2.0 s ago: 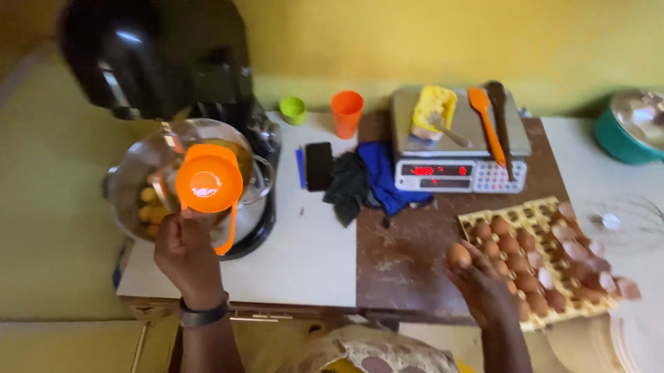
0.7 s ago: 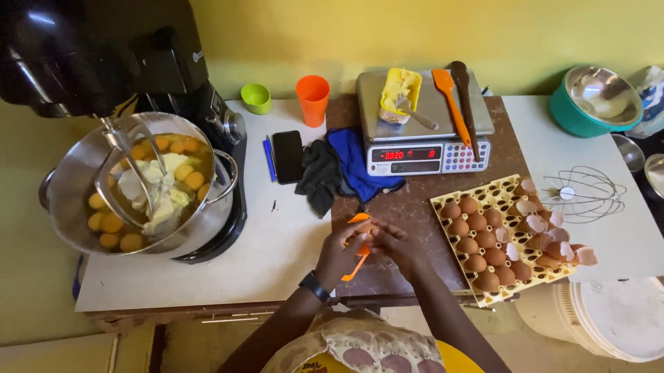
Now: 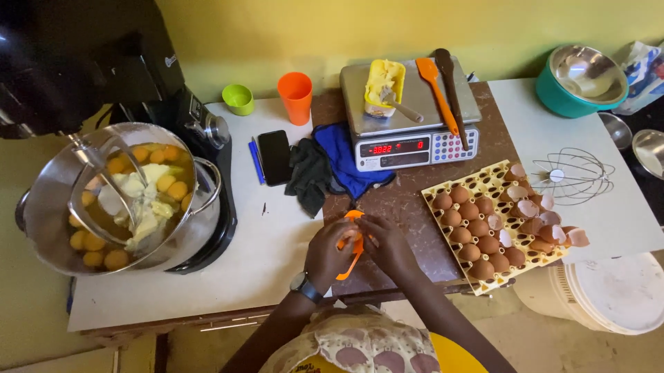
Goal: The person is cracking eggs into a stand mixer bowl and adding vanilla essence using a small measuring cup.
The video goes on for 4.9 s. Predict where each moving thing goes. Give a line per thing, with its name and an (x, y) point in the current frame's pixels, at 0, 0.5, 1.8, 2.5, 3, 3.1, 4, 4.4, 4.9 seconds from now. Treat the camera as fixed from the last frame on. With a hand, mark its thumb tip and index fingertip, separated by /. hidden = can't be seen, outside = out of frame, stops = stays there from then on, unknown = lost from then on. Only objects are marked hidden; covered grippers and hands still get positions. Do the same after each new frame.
orange plastic measuring cup with handle: (353, 236) (353, 236) (350, 234) (281, 200) (139, 173) (112, 178) (337, 230) (346, 240) (350, 242)
brown egg: (353, 233) (360, 207) (495, 206) (497, 216) (499, 222) stops
brown egg: (460, 194) (460, 194) (460, 194) (457, 206) (462, 220) (464, 218) (405, 240) (399, 236) (349, 229)
left hand: (352, 238)/(355, 229) (355, 221)/(360, 208) (335, 246)/(339, 257) (251, 228)/(272, 231) (155, 212)/(162, 207) (152, 217)/(150, 212) (314, 244)/(325, 254) (325, 246)/(326, 251) (352, 230)/(352, 216)
right hand: (364, 236)/(356, 220) (377, 216)/(365, 203) (472, 204)/(481, 197) (453, 209)/(462, 204) (449, 227)/(456, 216) (447, 228)/(454, 218) (402, 249)/(410, 226) (400, 258)/(397, 227) (355, 232)/(356, 217)

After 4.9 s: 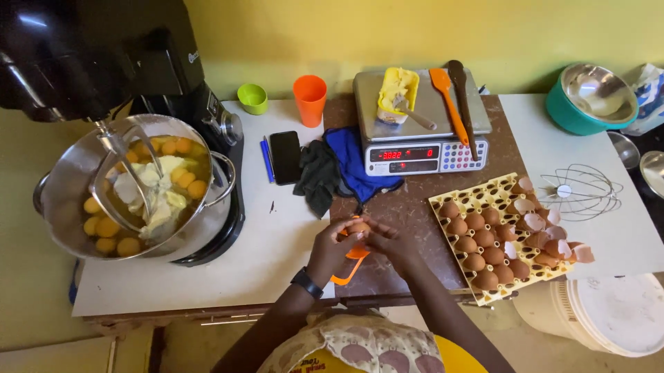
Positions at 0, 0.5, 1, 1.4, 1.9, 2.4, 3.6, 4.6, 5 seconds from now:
orange plastic measuring cup with handle: (355, 247) (355, 247) (355, 247) (355, 247) (355, 247) (354, 238) (200, 162) (210, 186) (355, 243)
brown egg: (358, 229) (355, 229) (358, 227) (363, 220) (393, 225) (480, 199) stops
brown egg: (475, 221) (475, 221) (475, 221) (475, 221) (475, 221) (475, 221) (487, 224) (436, 253) (414, 246)
left hand: (361, 231)/(361, 216) (359, 235)/(359, 216) (353, 238)/(361, 220) (357, 229)/(364, 210) (363, 232)/(358, 226) (336, 241)/(332, 245) (197, 199)/(199, 194) (206, 224)/(230, 230) (335, 250)/(343, 260)
right hand: (363, 232)/(365, 218) (360, 235)/(363, 219) (368, 241)/(363, 222) (369, 234)/(371, 212) (389, 230)/(390, 226) (476, 212)/(485, 200) (461, 235)/(458, 221) (436, 260)/(439, 245) (407, 254)/(420, 231)

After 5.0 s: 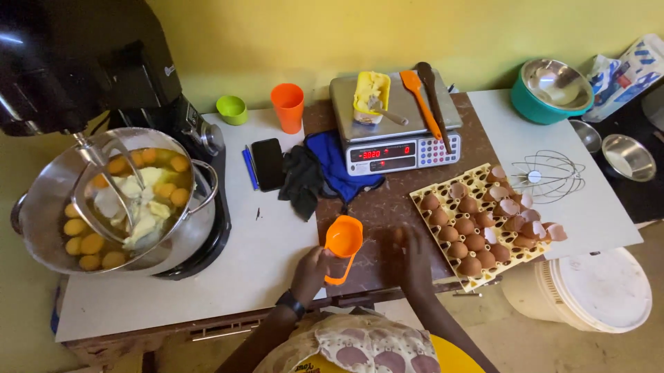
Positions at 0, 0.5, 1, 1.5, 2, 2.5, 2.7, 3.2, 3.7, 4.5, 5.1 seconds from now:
orange plastic measuring cup with handle: (343, 239) (349, 239) (349, 239) (349, 239) (349, 239) (349, 239) (349, 239) (347, 236) (325, 214) (129, 173) (176, 173)
brown egg: (400, 237) (368, 230) (349, 228) (350, 229) (351, 221) (365, 240) (417, 209) (439, 198) (456, 207) stops
brown egg: (430, 202) (430, 202) (430, 202) (430, 202) (430, 202) (430, 202) (430, 202) (430, 202) (430, 202) (437, 222) (422, 235)
left hand: (325, 247)/(333, 257) (340, 229)/(341, 214) (352, 233)/(351, 216) (347, 239)/(350, 222) (351, 231)/(352, 210) (354, 239)/(357, 219) (347, 243)/(346, 224) (330, 246)/(332, 255) (302, 228)/(315, 239) (159, 202)/(165, 201) (165, 212)/(193, 209)
right hand: (395, 246)/(405, 223) (366, 238)/(368, 217) (352, 236)/(351, 216) (365, 231)/(350, 224) (366, 224)/(356, 215) (366, 253)/(361, 230) (416, 218)/(418, 204) (425, 204)/(432, 199) (429, 217)/(443, 212) (432, 229)/(440, 215) (422, 242)/(425, 226)

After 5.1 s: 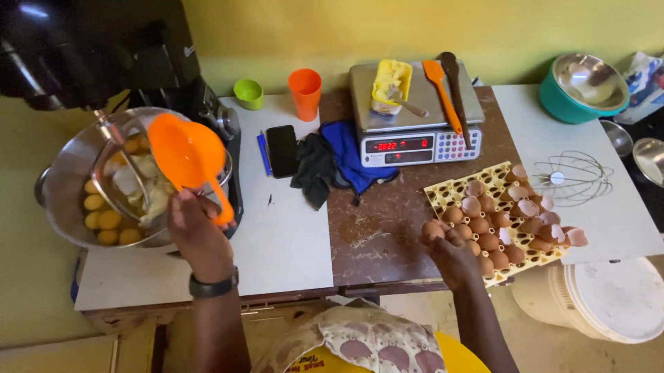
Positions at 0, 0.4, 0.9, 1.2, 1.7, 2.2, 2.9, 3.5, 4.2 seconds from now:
orange plastic measuring cup with handle: (190, 155) (356, 233) stops
brown egg: (433, 231) (414, 236) (404, 231) (367, 226) (362, 222) (364, 223) (373, 224) (395, 223) (463, 190)
left hand: (178, 193)/(205, 192) (334, 241)/(341, 249) (341, 230)/(338, 218) (358, 223)/(364, 211) (363, 225)/(359, 211) (364, 236)/(363, 220) (362, 228)/(370, 206) (364, 227)/(355, 202) (342, 238)/(345, 251)
right hand: (433, 239)/(436, 222) (414, 242)/(422, 230) (400, 240)/(407, 220) (378, 219)/(375, 214) (365, 227)/(366, 212) (376, 237)/(367, 219) (380, 235)/(384, 218) (392, 240)/(389, 216) (450, 213)/(454, 206)

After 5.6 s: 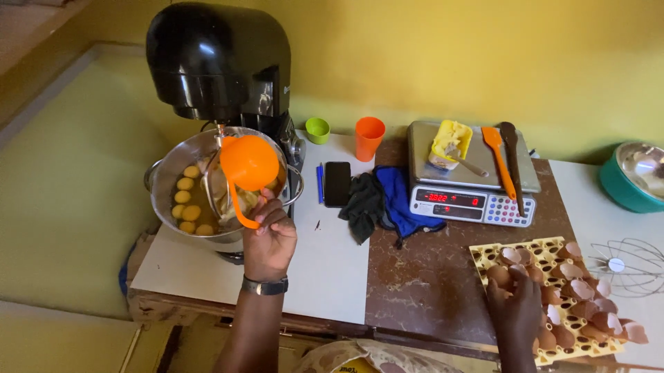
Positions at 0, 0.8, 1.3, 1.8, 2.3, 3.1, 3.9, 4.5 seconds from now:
orange plastic measuring cup with handle: (249, 164) (397, 266) (406, 274) (406, 274) (406, 274) (406, 274) (405, 271) (392, 240)
brown egg: (499, 276) (457, 287) (448, 279) (404, 264) (407, 264) (413, 266) (492, 260) (492, 260)
left hand: (259, 199)/(264, 192) (373, 271)/(379, 276) (387, 264)/(387, 251) (410, 266)/(416, 252) (403, 270)/(413, 257) (412, 269)/(411, 254) (387, 279)/(385, 284) (373, 250)/(378, 259)
right hand: (493, 285)/(512, 270) (448, 290)/(463, 277) (440, 287)/(450, 267) (413, 271)/(416, 257) (415, 280)/(412, 259) (412, 281)/(420, 265) (498, 302)/(517, 295) (487, 302)/(508, 296)

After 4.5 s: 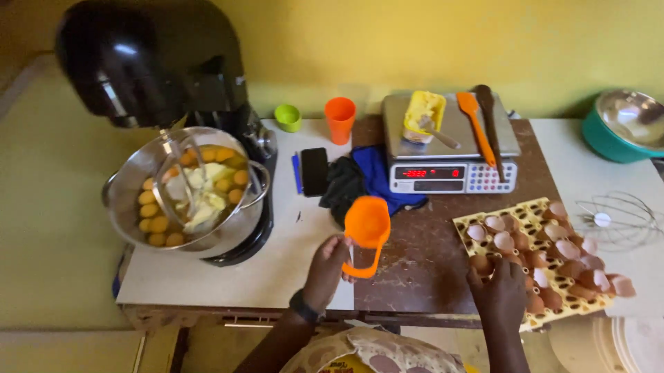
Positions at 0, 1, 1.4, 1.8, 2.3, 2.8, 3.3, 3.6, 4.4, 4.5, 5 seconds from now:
orange plastic measuring cup with handle: (367, 225) (198, 166) (225, 169) (385, 250) (390, 249) (388, 250) (388, 250) (388, 250) (389, 248) (388, 249) (380, 236)
brown egg: (480, 264) (442, 263) (449, 267) (439, 264) (418, 246) (388, 241) (391, 239) (401, 239) (494, 221) hidden hidden
left hand: (349, 238)/(356, 245) (222, 197)/(223, 191) (232, 211)/(242, 201) (363, 256)/(369, 263) (381, 248)/(386, 230) (387, 245)/(391, 229) (384, 249)/(393, 235) (384, 250)/(387, 237) (374, 252)/(366, 247) (370, 254)/(367, 259) (356, 242)/(363, 253)
right hand: (474, 273)/(494, 264) (440, 270)/(452, 260) (447, 272)/(452, 258) (436, 272)/(443, 255) (412, 249)/(419, 234) (391, 248)/(393, 230) (400, 253)/(395, 239) (403, 253)/(403, 240) (467, 240)/(478, 219) (483, 239)/(501, 227) (516, 262)/(522, 264)

